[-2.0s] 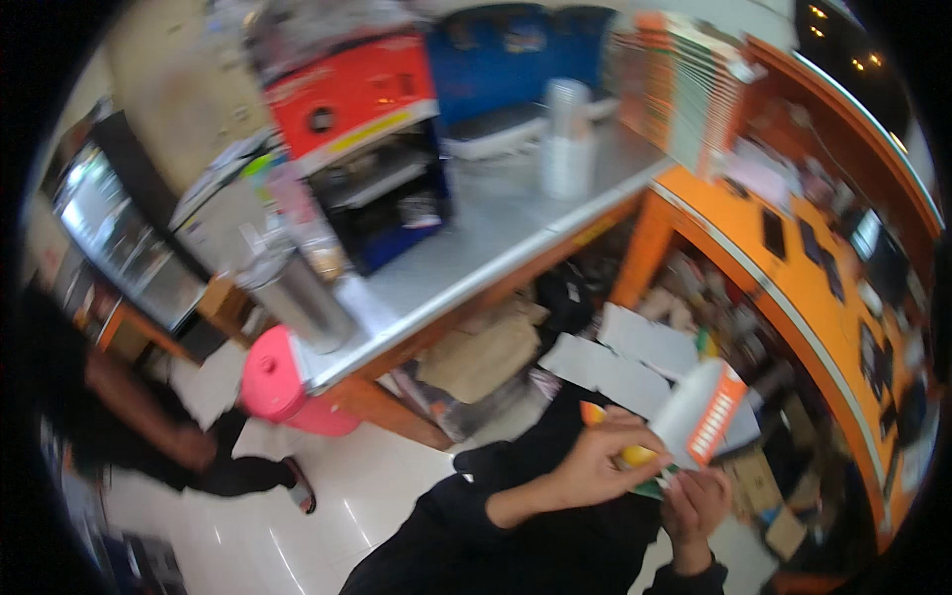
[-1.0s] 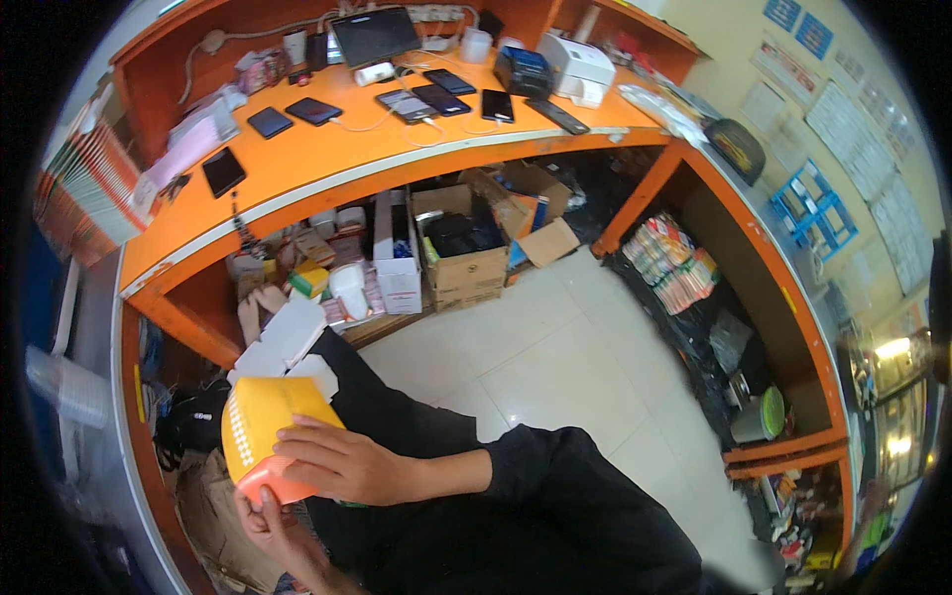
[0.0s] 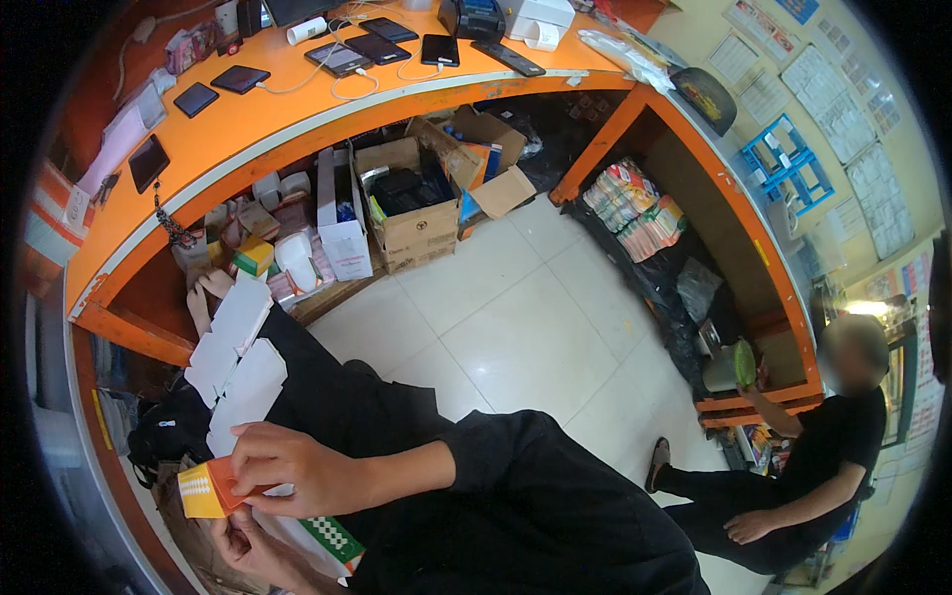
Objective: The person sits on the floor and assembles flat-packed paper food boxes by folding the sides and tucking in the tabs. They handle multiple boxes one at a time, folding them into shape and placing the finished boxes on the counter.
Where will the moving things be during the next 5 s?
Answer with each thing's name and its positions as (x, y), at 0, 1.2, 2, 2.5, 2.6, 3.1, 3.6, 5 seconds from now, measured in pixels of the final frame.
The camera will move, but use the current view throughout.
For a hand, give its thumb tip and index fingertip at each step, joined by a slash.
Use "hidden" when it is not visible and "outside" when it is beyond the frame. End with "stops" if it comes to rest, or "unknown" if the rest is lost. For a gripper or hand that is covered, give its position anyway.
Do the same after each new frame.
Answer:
yellow, orange and green paper food box: (253, 498) (289, 384) hidden hidden hidden hidden hidden hidden
stack of flat white box blanks: (248, 393) (248, 393) (267, 427) (255, 410) (261, 413) (228, 432) (198, 451) (124, 439)
stack of flat white box blanks: (229, 335) (229, 335) (249, 344) (242, 329) (253, 325) (368, 423) (378, 431) (359, 478)
left hand: (227, 508)/(222, 495) (271, 439)/(251, 423) (250, 457)/(246, 461) (230, 460)/(227, 456) (234, 467)/(231, 462) (253, 504)/(229, 497) (247, 557)/(221, 544) (139, 543)/(126, 529)
right hand: (252, 503)/(253, 495) (294, 385)/(295, 376) (276, 303)/(292, 295) (290, 344)/(286, 342) (311, 358)/(306, 354) (419, 415)/(404, 379) (456, 425)/(438, 386) (412, 419)/(404, 401)

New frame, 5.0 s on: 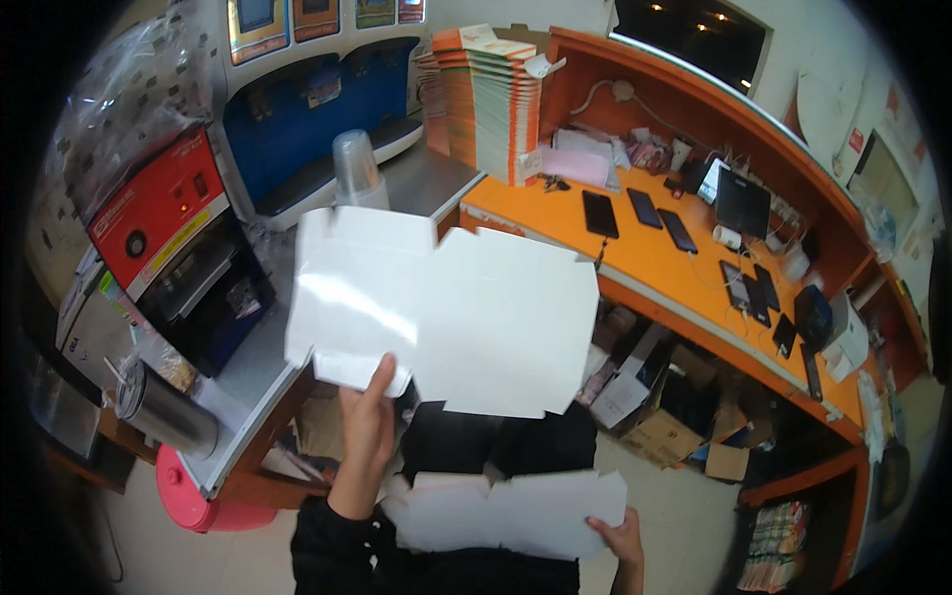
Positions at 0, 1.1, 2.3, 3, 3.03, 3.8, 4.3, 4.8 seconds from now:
stack of flat white box blanks: (442, 312) (629, 233) (616, 293) hidden hidden hidden hidden hidden
stack of flat white box blanks: (506, 513) (683, 296) (618, 310) (654, 250) stops
yellow, orange and green paper food box: hidden hidden hidden hidden hidden (658, 168) (504, 269) (477, 272)
left hand: (389, 357)/(372, 331) (612, 224)/(627, 240) (444, 353)/(445, 317) (521, 383)/(526, 368) (520, 383)/(525, 367) (505, 346)/(496, 317) (483, 219)/(476, 222) (479, 254)/(473, 258)
right hand: (587, 524)/(591, 512) (714, 319)/(705, 313) (718, 359)/(720, 349) (625, 235)/(639, 216) (620, 232)/(634, 213) (680, 188)/(683, 179) (532, 254)/(545, 246) (497, 277)/(502, 270)

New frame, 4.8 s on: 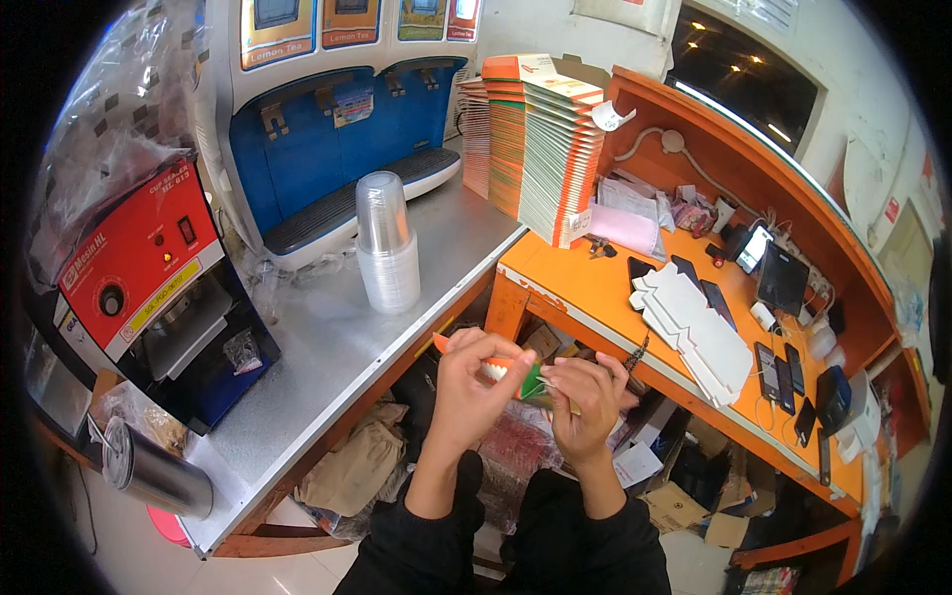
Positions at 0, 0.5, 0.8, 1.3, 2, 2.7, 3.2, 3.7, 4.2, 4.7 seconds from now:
yellow, orange and green paper food box: (524, 379) (502, 383) (514, 405) (562, 384) (535, 386) (535, 409) (532, 376) (549, 376) (560, 376) (537, 356)
left hand: (529, 359)/(520, 362) (535, 381)/(528, 386) (496, 376)/(492, 393) (561, 367)/(568, 364) (538, 364)/(533, 358) (527, 369)/(526, 363) (527, 359)/(527, 358) (514, 352)/(517, 353) (518, 358)/(513, 351) (511, 361)/(503, 342)
right hand: (545, 384)/(554, 382) (541, 393)/(535, 390) (530, 409)/(524, 402) (589, 366)/(586, 343) (561, 387)/(565, 388) (564, 372)/(569, 374) (542, 376)/(554, 361) (533, 369)/(551, 339) (604, 357)/(629, 342) (580, 361)/(631, 341)

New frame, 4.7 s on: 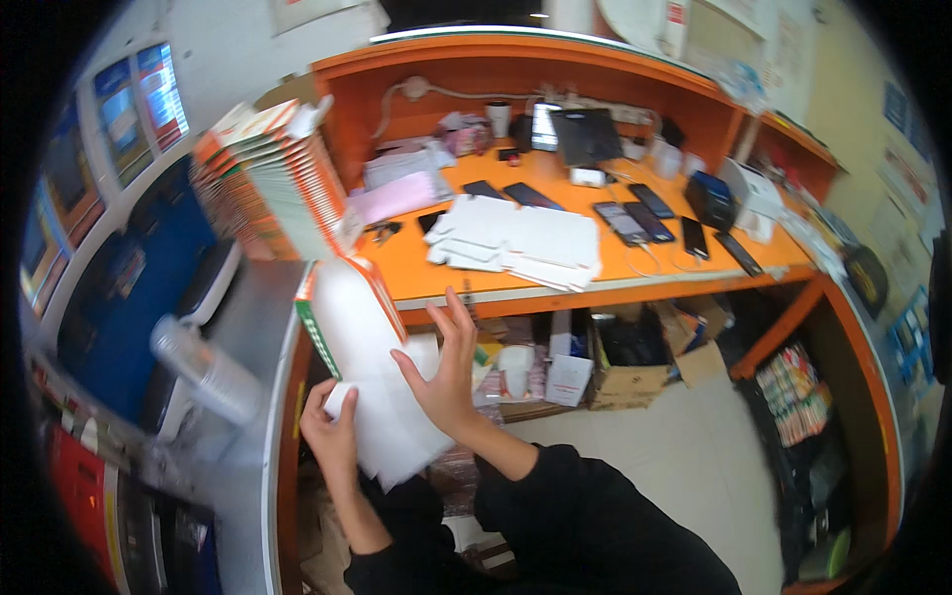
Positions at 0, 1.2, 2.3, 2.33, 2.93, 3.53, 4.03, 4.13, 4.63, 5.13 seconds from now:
yellow, orange and green paper food box: (372, 372) (343, 393) (346, 387) (348, 382) (342, 351) (337, 406) (322, 406) (313, 388) (383, 412) (399, 389)
left hand: (353, 393)/(337, 381) (307, 398)/(317, 405) (324, 406)/(328, 408) (324, 405)/(329, 406) (343, 385)/(345, 366) (402, 389)/(393, 377) (384, 385)/(375, 374) (378, 385)/(371, 374) (348, 388)/(391, 382) (356, 381)/(349, 380)
right hand: (399, 355)/(424, 309) (394, 413)/(393, 411) (401, 399)/(406, 391) (400, 399)/(406, 391) (382, 407)/(387, 367) (406, 373)/(412, 372) (396, 388)/(390, 374) (393, 404)/(382, 379) (389, 449)/(363, 422) (398, 395)/(399, 384)

